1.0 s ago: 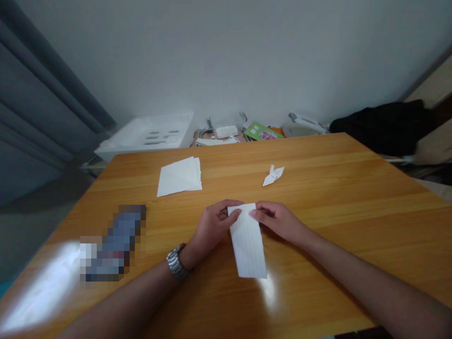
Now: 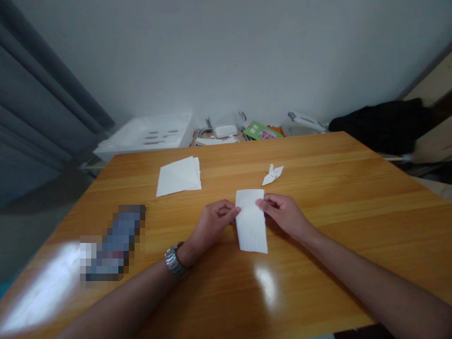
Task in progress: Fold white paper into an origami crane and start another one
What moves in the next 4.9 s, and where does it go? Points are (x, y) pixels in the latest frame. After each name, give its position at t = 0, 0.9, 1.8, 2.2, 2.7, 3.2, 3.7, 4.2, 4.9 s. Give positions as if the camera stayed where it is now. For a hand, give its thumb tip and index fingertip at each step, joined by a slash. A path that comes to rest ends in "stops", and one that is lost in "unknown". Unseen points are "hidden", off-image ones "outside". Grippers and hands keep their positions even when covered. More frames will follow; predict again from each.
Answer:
folded white paper sheet: (251, 220) (251, 211) (253, 207) (253, 206) (255, 201) (255, 200) (256, 198) (250, 226) (242, 215)
left hand: (243, 209)/(238, 217) (243, 210)/(242, 215) (246, 213)/(243, 219) (246, 213)/(243, 218) (246, 216)/(242, 221) (245, 217)/(242, 219) (242, 212)/(240, 211) (239, 207)/(237, 196) (229, 202)/(228, 188)
right hand: (258, 201)/(260, 212) (257, 202)/(257, 211) (258, 200)/(263, 211) (259, 199)/(262, 209) (262, 195)/(262, 204) (263, 194)/(261, 203) (263, 193)/(262, 201) (252, 216)/(266, 225) (255, 209)/(255, 210)

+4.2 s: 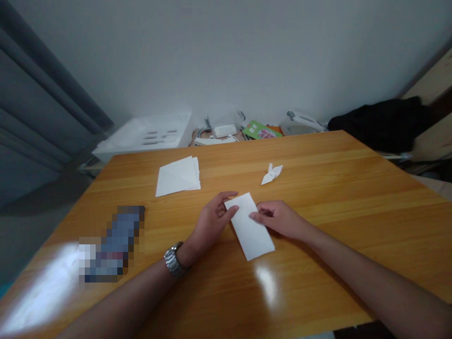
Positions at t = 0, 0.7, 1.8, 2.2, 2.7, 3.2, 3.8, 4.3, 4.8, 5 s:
folded white paper sheet: (249, 226) (241, 214) (245, 219) (250, 214) (249, 212) (250, 212) (250, 211) (242, 205) stops
left hand: (238, 207)/(236, 195) (228, 202)/(227, 188) (236, 209)/(239, 207) (239, 215)/(245, 205) (253, 242)/(260, 223) (253, 243)/(260, 222) (254, 245)/(259, 222) (248, 238)/(253, 213) stops
right hand: (251, 215)/(265, 224) (254, 208)/(254, 210) (254, 206)/(254, 212) (257, 201)/(256, 206) (256, 201)/(255, 205) (255, 201)/(254, 202) (255, 201)/(253, 198) (255, 204)/(254, 196) (259, 206)/(255, 190) (263, 206)/(254, 191)

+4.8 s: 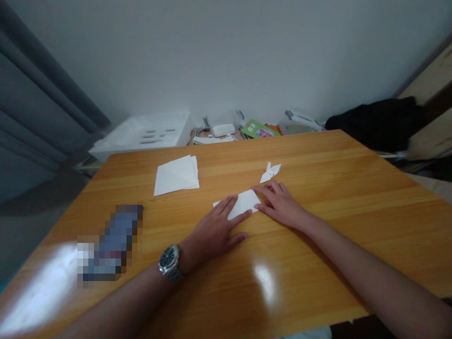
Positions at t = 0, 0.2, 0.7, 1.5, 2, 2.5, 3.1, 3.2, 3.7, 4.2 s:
folded white paper sheet: (242, 202) (242, 202) (240, 202) (238, 200) (236, 191) (238, 196) stops
left hand: (245, 236)/(251, 211) (245, 236)/(250, 211) (246, 236)/(251, 209) (247, 234)/(249, 210) (237, 217)/(237, 202) (237, 220)/(234, 201) (237, 220)/(235, 205) (239, 224)/(236, 204) (235, 213)/(235, 208) (233, 210)/(233, 209)
right hand: (257, 205)/(253, 189) (261, 204)/(252, 189) (259, 206)/(247, 192) (255, 210)/(246, 193) (255, 212)/(247, 199) (255, 219)/(244, 206) (254, 220)/(245, 210) (253, 218)/(244, 210) (253, 212)/(246, 212) (250, 210)/(248, 211)

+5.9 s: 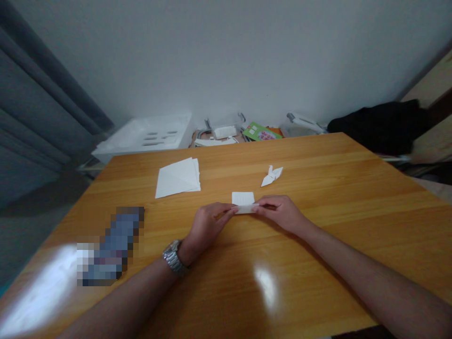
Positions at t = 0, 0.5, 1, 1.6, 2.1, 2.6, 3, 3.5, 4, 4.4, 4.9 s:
left hand: (236, 210)/(238, 209) (242, 218)/(241, 213) (237, 214)/(244, 210) (237, 213)/(240, 206) (236, 211)/(238, 209) (238, 216)/(238, 210) (236, 214)/(236, 215) (239, 220)/(237, 215) (238, 218)/(235, 214) (236, 213)/(236, 195) (238, 215)/(240, 196)

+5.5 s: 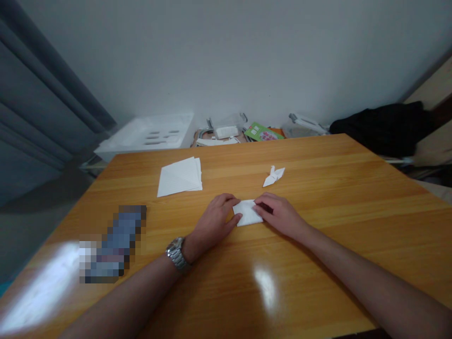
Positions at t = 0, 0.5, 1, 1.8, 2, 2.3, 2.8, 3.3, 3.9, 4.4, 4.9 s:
left hand: (240, 216)/(242, 203) (241, 216)/(241, 205) (241, 215)/(241, 204) (239, 214)/(237, 206) (238, 213)/(237, 206) (235, 208)/(233, 203) stops

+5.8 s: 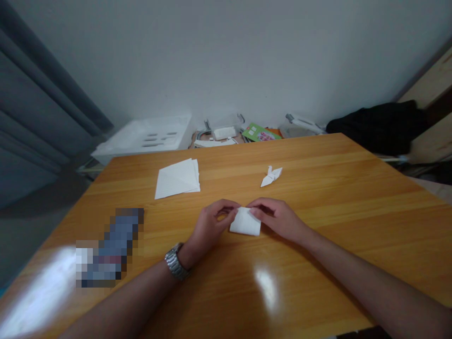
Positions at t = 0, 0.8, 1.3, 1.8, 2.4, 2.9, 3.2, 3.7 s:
folded white paper sheet: (245, 221) (245, 222) (250, 232) (250, 227) (247, 226) (248, 215) stops
left hand: (237, 212)/(239, 209) (239, 211)/(237, 213) (244, 218)/(243, 221) (243, 216)/(243, 218) (241, 215)/(240, 214) (239, 208)/(238, 209) stops
right hand: (251, 211)/(247, 212) (251, 211)/(250, 217) (250, 215)/(248, 217) (251, 209)/(251, 211) (250, 213)/(254, 219) (254, 206)/(258, 212) stops

